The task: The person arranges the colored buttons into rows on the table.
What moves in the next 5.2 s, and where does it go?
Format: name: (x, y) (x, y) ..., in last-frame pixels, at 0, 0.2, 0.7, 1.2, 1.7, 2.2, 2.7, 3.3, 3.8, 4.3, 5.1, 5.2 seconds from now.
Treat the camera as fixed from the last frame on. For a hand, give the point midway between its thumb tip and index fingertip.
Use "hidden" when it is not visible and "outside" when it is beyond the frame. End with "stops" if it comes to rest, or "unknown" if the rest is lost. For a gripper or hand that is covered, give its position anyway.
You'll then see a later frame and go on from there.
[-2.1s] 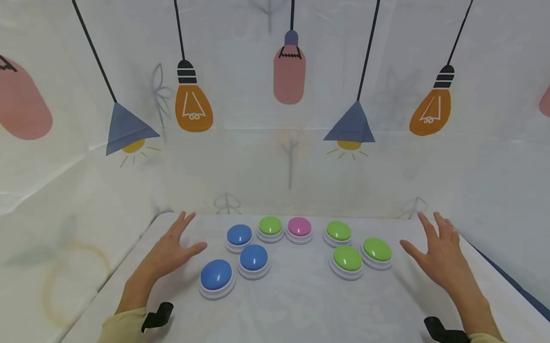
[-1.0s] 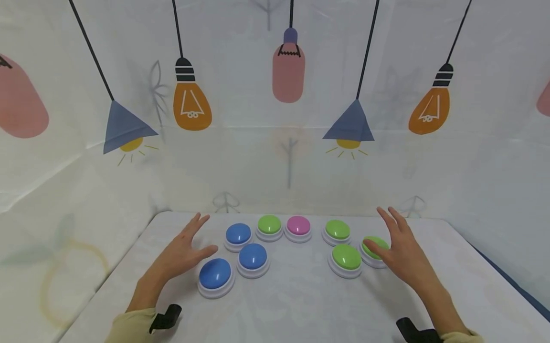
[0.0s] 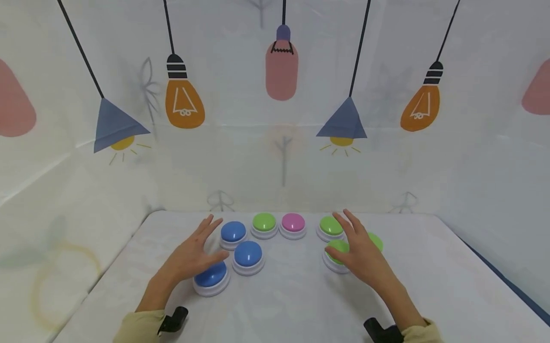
blue button with white base: (247, 256) (247, 256) (247, 256) (247, 256) (247, 256) (247, 256) (245, 256) (246, 258) (245, 262) (247, 269) stops
left hand: (223, 239) (224, 238) (229, 241) (233, 244) (238, 248) (241, 251) (245, 257) (242, 259) (244, 262) unknown
right hand: (333, 234) (321, 240) (295, 249) (273, 253) (262, 259) (249, 258) (242, 258) (244, 260) (244, 264) (244, 271) stops

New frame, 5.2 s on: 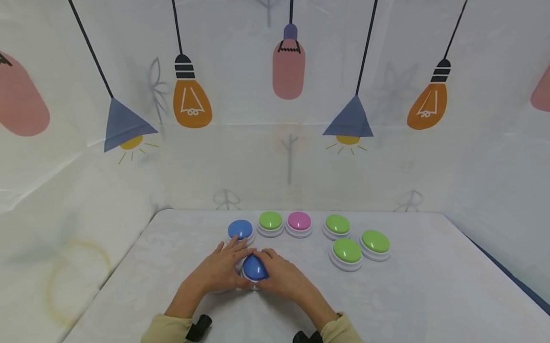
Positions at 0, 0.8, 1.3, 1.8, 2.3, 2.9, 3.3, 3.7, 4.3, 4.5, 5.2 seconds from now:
blue button with white base: (219, 272) (219, 272) (219, 272) (219, 272) (219, 272) (218, 272) (219, 272) (219, 269) (222, 256) (228, 250) (246, 245)
right hand: (253, 273) (245, 268) (241, 267) (232, 271) (221, 272) (218, 276) (218, 276) (219, 271) (225, 257) (230, 252) (249, 246)

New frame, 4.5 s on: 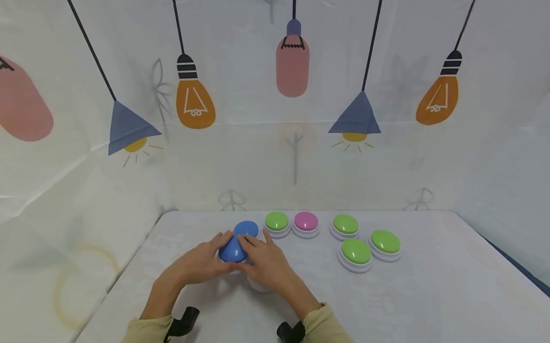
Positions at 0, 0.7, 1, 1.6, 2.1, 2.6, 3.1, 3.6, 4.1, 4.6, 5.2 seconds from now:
blue button with white base: (234, 252) (252, 247) (261, 249) (288, 258) (301, 262) (304, 269) stops
left hand: (234, 251) (256, 252) (264, 254) (290, 263) (303, 267) (302, 273) stops
right hand: (236, 254) (255, 248) (263, 250) (291, 260) (305, 265) (309, 271) (308, 276) (308, 277) (306, 275) (314, 265) (332, 253)

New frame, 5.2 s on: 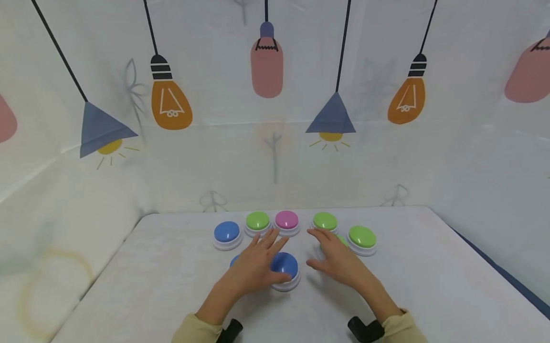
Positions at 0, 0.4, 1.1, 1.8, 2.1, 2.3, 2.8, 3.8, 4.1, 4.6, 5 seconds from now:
green button with white base: (334, 250) (334, 250) (334, 250) (334, 250) (334, 249) (333, 249) (328, 250) (319, 263) (319, 266) stops
left hand: (291, 261) (316, 259) (339, 251) (334, 252) (332, 251) (330, 251) (327, 251) (319, 265) (318, 269) stops
right hand: (310, 249) (324, 251) (335, 252) (335, 252) (334, 250) (333, 249) (329, 251) (320, 263) (319, 267) (320, 270) (320, 272)

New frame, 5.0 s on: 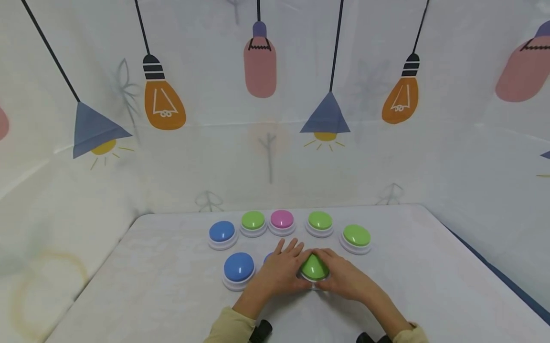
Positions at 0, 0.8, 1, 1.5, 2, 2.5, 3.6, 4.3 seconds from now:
left hand: (313, 271) (313, 270) (313, 269) (319, 257) (334, 245) (348, 242) (356, 248) (356, 247)
right hand: (315, 271) (314, 270) (315, 268) (320, 256) (336, 244) (356, 239) (363, 241) (362, 241)

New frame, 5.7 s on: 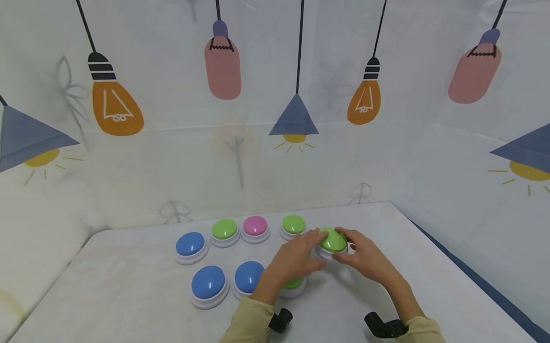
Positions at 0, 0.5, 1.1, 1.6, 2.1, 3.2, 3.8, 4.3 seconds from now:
green button with white base: (333, 243) (331, 258) (330, 274) stops
left hand: (328, 251) (327, 267) (324, 282) (324, 281) (325, 279) (294, 262) (246, 252) (208, 248)
right hand: (337, 245) (335, 260) (334, 277) (334, 277) (332, 272) (303, 256) (270, 248) (238, 245)

